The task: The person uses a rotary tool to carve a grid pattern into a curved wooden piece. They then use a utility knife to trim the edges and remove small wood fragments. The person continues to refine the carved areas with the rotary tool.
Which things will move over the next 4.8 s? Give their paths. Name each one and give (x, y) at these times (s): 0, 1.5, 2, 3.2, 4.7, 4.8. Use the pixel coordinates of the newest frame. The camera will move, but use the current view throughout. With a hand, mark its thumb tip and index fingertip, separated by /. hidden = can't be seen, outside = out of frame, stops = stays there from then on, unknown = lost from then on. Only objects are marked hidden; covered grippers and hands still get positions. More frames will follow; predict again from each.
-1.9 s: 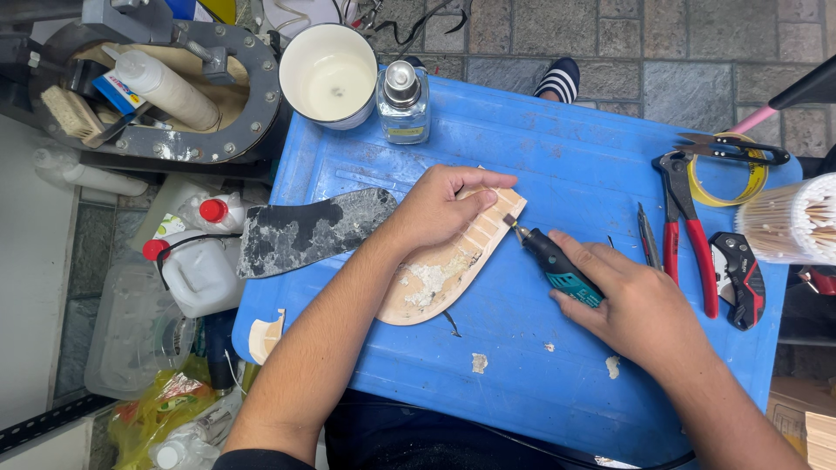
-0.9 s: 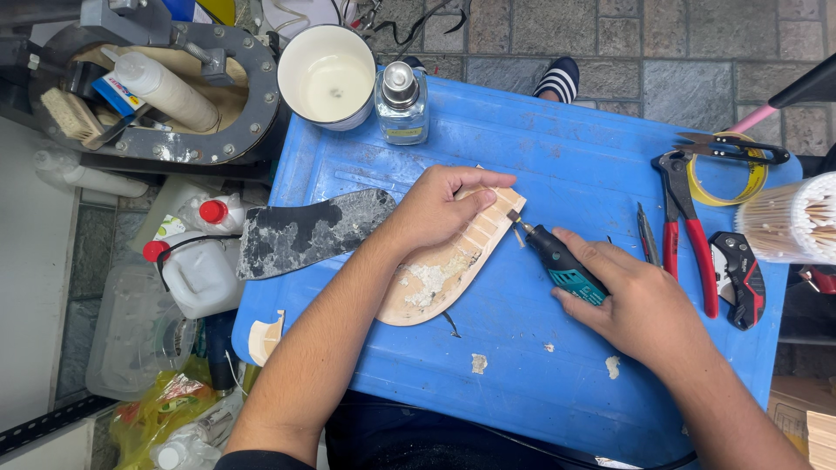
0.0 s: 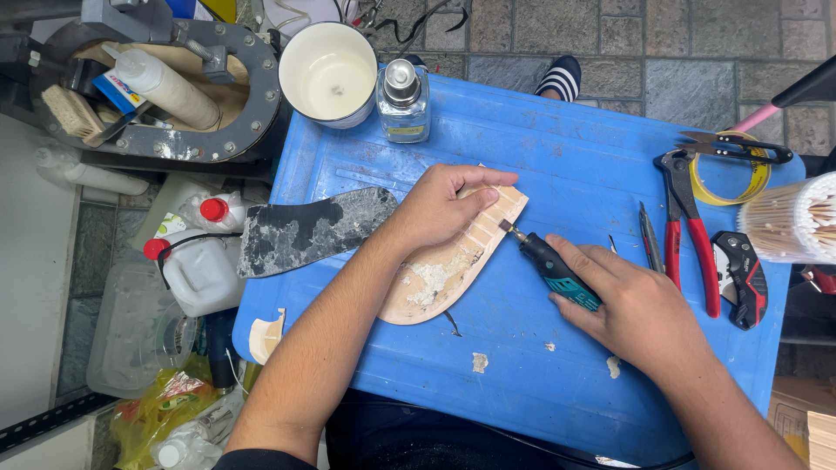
black and teal rotary tool: (560, 274) (554, 278) (587, 264) (574, 269) stops
left hand: (498, 195)/(516, 179) (498, 193)/(520, 174) (497, 206)/(508, 151) (497, 201)/(504, 184) stops
right hand: (552, 303)/(546, 233) (555, 308)/(538, 241) (576, 298)/(581, 225) (566, 299)/(563, 231) stops

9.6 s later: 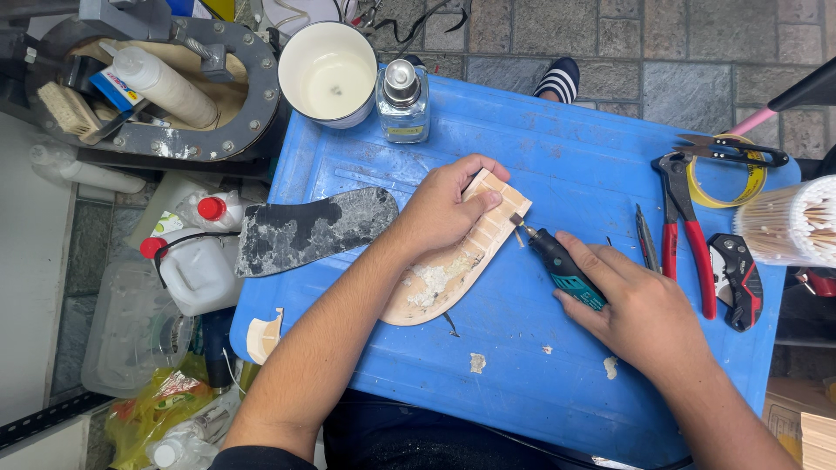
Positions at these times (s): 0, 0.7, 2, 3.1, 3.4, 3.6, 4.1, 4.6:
curved beige sole-shaped piece with grid pattern: (457, 253) (457, 253) (456, 252) (458, 250) (465, 238) (466, 227) (472, 228) (499, 223)
black and teal rotary tool: (570, 272) (570, 270) (577, 266) (558, 281) (586, 275) (590, 276) (588, 277) (583, 271)
left hand: (498, 196)/(504, 179) (498, 196)/(505, 179) (497, 196)/(505, 179) (500, 192)/(506, 171) (481, 176)/(481, 129) (483, 178)/(481, 133) (488, 243)/(478, 168) (512, 205)/(518, 173)
right hand: (561, 302)/(559, 234) (562, 297)/(559, 231) (563, 295)/(569, 226) (557, 308)/(546, 247) (575, 306)/(574, 231) (576, 311)/(578, 235) (578, 309)/(574, 237) (569, 300)/(570, 234)

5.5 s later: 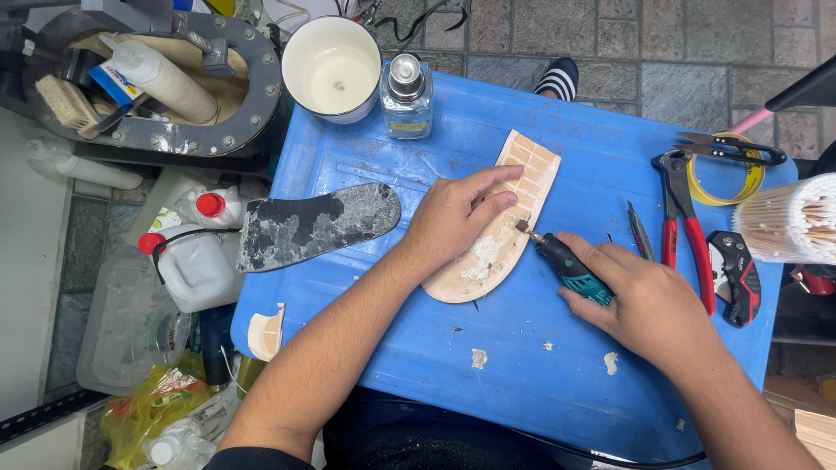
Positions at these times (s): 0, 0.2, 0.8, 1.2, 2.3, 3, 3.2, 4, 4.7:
left hand: (515, 200)/(519, 168) (516, 200)/(520, 168) (515, 199)/(520, 168) (511, 196)/(525, 184) (514, 202)/(525, 184) (513, 197)/(523, 179) (514, 195)/(523, 177) (514, 194)/(522, 173) (502, 207)/(513, 175)
right hand: (565, 298)/(560, 234) (564, 301)/(559, 236) (560, 298)/(559, 230) (565, 300)/(561, 236) (570, 299)/(568, 234) (556, 305)/(553, 239) (563, 306)/(553, 239) (559, 311)/(550, 245) (558, 315)/(555, 247)

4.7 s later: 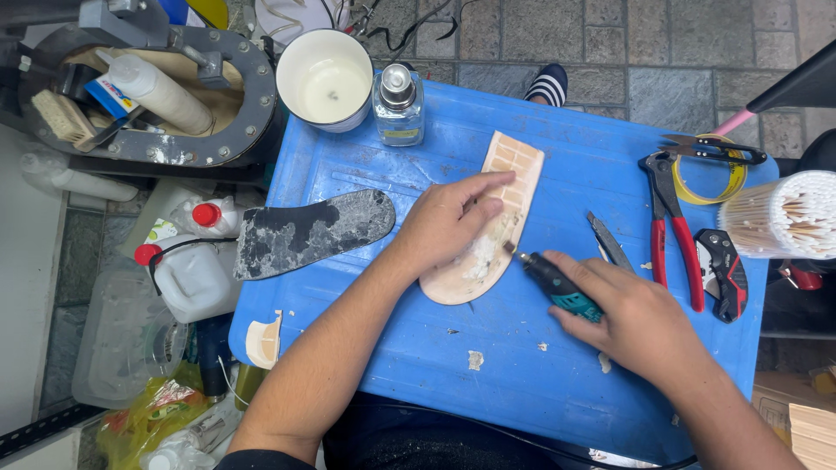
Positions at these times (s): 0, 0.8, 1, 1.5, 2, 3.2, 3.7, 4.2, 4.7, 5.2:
curved beige sole-shaped piece with grid pattern: (491, 221) (495, 216) (495, 216) (493, 214) (492, 213) (491, 209) (491, 208) stops
black and teal rotary tool: (563, 289) (574, 260) (570, 260) (559, 276) (557, 278) (549, 287) (545, 289) (543, 292) (557, 277) (547, 287)
left hand: (494, 213)/(504, 182) (495, 220)/(507, 198) (495, 222)/(506, 200) (495, 217)/(506, 195) (495, 214)/(506, 192) (493, 207)/(502, 186) (492, 204)/(500, 184) (493, 203)/(501, 183) (492, 202)/(499, 180) (489, 199)/(495, 178)
right hand: (552, 317)/(546, 251) (559, 285)/(567, 230) (555, 287)/(558, 230) (545, 302)/(544, 246) (540, 303)/(542, 245) (535, 311)/(537, 255) (533, 313)/(532, 256) (532, 318)/(530, 260) (543, 303)/(546, 243) (534, 312)/(533, 253)

